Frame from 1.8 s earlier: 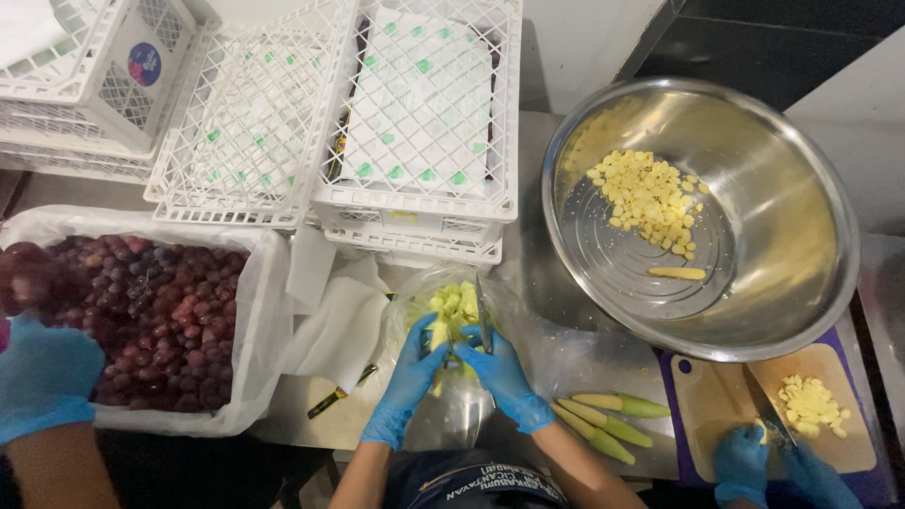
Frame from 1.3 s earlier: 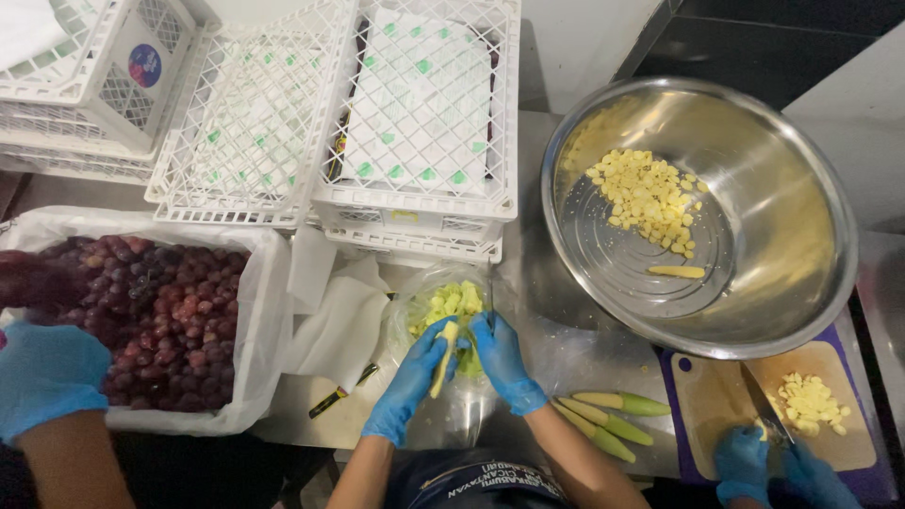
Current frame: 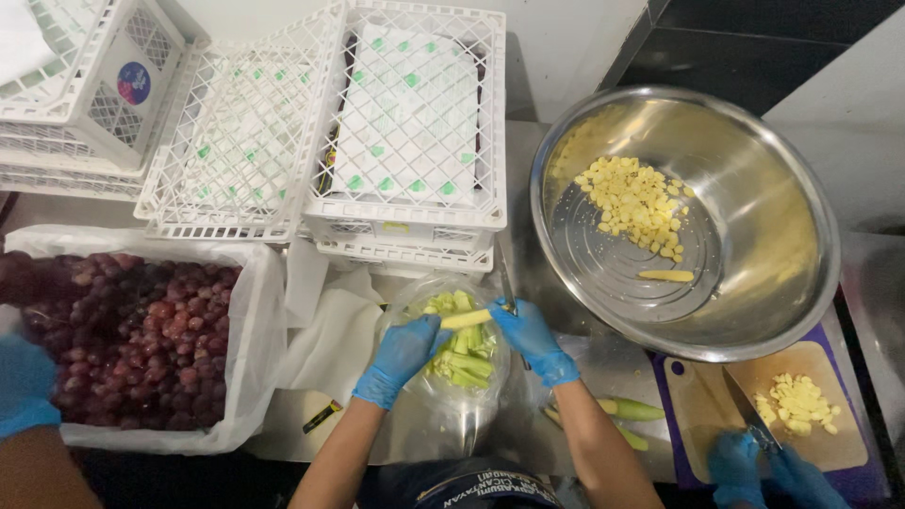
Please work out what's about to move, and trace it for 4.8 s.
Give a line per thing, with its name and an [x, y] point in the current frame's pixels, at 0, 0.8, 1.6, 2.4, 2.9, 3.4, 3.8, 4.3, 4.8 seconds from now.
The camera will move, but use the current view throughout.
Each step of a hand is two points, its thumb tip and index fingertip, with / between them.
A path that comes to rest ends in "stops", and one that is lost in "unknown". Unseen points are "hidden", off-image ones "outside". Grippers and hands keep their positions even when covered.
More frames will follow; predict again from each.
small kitchen knife: [509, 300] [501, 335] [504, 336] [510, 322] [525, 332] [560, 370] [574, 381] [543, 368] [505, 353]
baby corn ear: [467, 320] [463, 308] [463, 338] [457, 325] [462, 337] [641, 258] [641, 258] hidden hidden
baby corn ear in green husk: [622, 409] [622, 409] [622, 409] [622, 409] [622, 409] [622, 409] [616, 409] [477, 359] [458, 360]
left hand: [454, 326]/[438, 322] [430, 288]/[441, 296] [399, 283]/[415, 291] [464, 316]/[453, 302] [379, 291]/[395, 294] [439, 341]/[440, 328] [458, 365]/[465, 351] [449, 368]/[467, 374] [453, 348]/[464, 332]
right hand: [485, 307]/[483, 311] [484, 308]/[480, 321] [481, 349]/[483, 333] [487, 327]/[480, 337] [499, 344]/[497, 347] [567, 387]/[564, 368] [588, 397]/[584, 379] [497, 383]/[498, 362] [480, 369]/[484, 345]

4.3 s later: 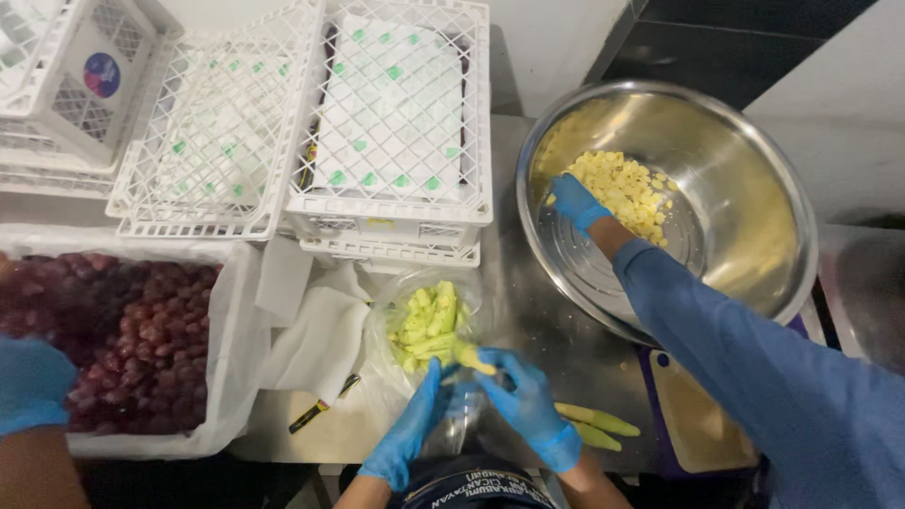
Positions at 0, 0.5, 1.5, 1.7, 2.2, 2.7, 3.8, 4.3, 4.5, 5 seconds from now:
small kitchen knife: [530, 362] [492, 348] [455, 370] [445, 373] [444, 369] [454, 361] [472, 324] [485, 311] [476, 300] [481, 309]
baby corn ear in green husk: [464, 355] [445, 356] [429, 314] [421, 316] [418, 313] [428, 307] [457, 332] [460, 335] [455, 332] [454, 326]
left hand: [437, 364]/[455, 369] [440, 344]/[451, 328] [431, 321]/[422, 300] [410, 326]/[401, 302] [400, 318]/[419, 324] [419, 315]/[429, 304] [439, 344]/[450, 335] [439, 329]/[466, 355] [436, 340]/[437, 322] [438, 331]/[447, 323]
right hand: [485, 378]/[485, 357] [467, 364]/[471, 340] [460, 395]/[465, 393] [452, 399]/[458, 393] [454, 396]/[459, 393] [462, 392]/[466, 391] [460, 352]/[462, 333] [468, 335]/[466, 317] [458, 330]/[455, 315] [459, 322]/[463, 309]

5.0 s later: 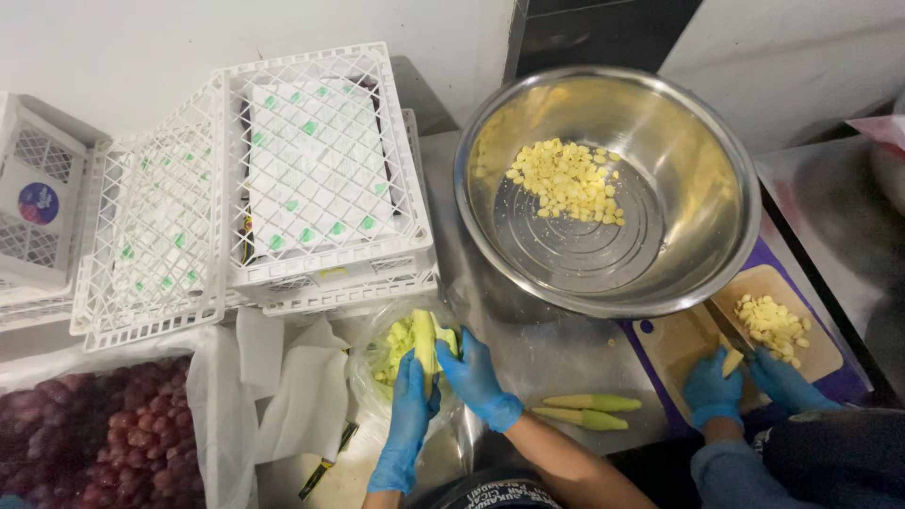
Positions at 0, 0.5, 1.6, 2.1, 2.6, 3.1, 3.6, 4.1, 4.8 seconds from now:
small kitchen knife: [455, 325] [440, 308] [420, 357] [423, 369] [433, 379] [431, 347] [434, 334] [430, 347] [464, 384]
baby corn ear in green husk: [426, 351] [417, 362] [409, 360] [427, 359] [425, 365] [403, 403] [413, 382] [412, 384] [425, 361]
left hand: [417, 358]/[427, 348] [401, 350]/[431, 363] [420, 369]/[406, 355] [434, 378]/[414, 361] [435, 373]/[421, 360] [390, 362]/[407, 361] [397, 358]/[413, 359] [403, 348]/[399, 341] [378, 333]/[400, 342]
right hand: [436, 343]/[439, 330] [430, 348]/[425, 329] [445, 379]/[447, 370] [444, 388]/[451, 386] [443, 383]/[449, 384] [415, 374]/[422, 370] [422, 350]/[425, 361] [416, 389]/[417, 365] [444, 343]/[448, 356]

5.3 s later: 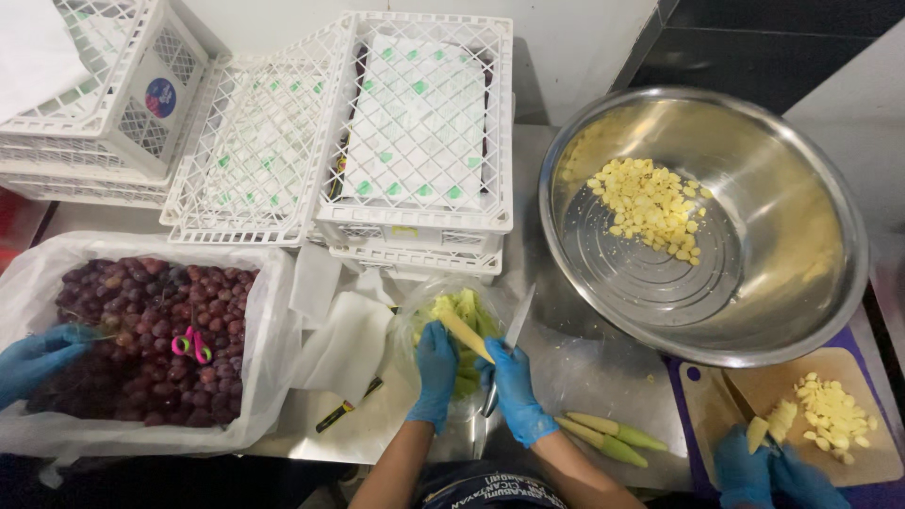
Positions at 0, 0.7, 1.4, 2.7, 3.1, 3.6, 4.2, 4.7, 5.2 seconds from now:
small kitchen knife: [511, 336] [525, 345] [529, 327] [525, 358] [590, 354] [586, 400] [565, 382] [505, 340] [479, 365]
baby corn ear in green husk: [465, 334] [477, 348] [488, 354] [476, 365] [520, 333] [678, 249] stops
baby corn ear in green husk: [617, 430] [617, 430] [617, 430] [617, 430] [617, 430] [620, 434] [603, 409] [457, 334] [446, 318]
left hand: [440, 312]/[452, 319] [440, 308]/[434, 296] [467, 332]/[479, 339] [450, 311]/[454, 321] [412, 304]/[411, 285] [446, 374]/[450, 357] [470, 352]/[491, 361] [446, 317]/[462, 302] [431, 311]/[448, 300]
right hand: [485, 335]/[480, 343] [497, 349]/[495, 356] [501, 345]/[495, 336] [483, 374]/[487, 363] [556, 352]/[555, 346] [594, 412]/[595, 401] [566, 399]/[562, 379] [515, 365]/[506, 357] [491, 391]/[495, 392]

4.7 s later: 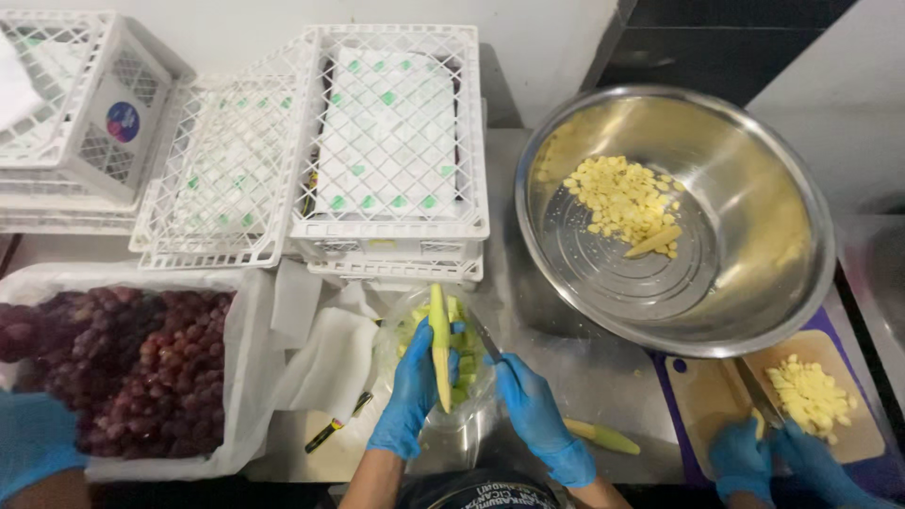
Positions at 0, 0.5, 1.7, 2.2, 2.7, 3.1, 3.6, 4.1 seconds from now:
small kitchen knife: [489, 345] [465, 373] [499, 308] [494, 314] [476, 323] [470, 315] [464, 321] [443, 348]
baby corn ear in green husk: [440, 344] [428, 327] [452, 338] [465, 332] [451, 356] [439, 365] [440, 362] [420, 376]
left hand: [429, 326]/[445, 310] [414, 321]/[431, 309] [460, 352]/[453, 331] [454, 345]/[462, 339] [443, 336]/[458, 339] [442, 335]/[440, 336] [448, 341]/[447, 360] [434, 355]/[428, 383]
right hand: [501, 370]/[492, 362] [478, 399]/[483, 399] [488, 331]/[484, 326] [462, 345]/[466, 336] [464, 348]/[461, 341] [457, 330]/[463, 327] [454, 346]/[456, 339] [451, 365]/[452, 353]

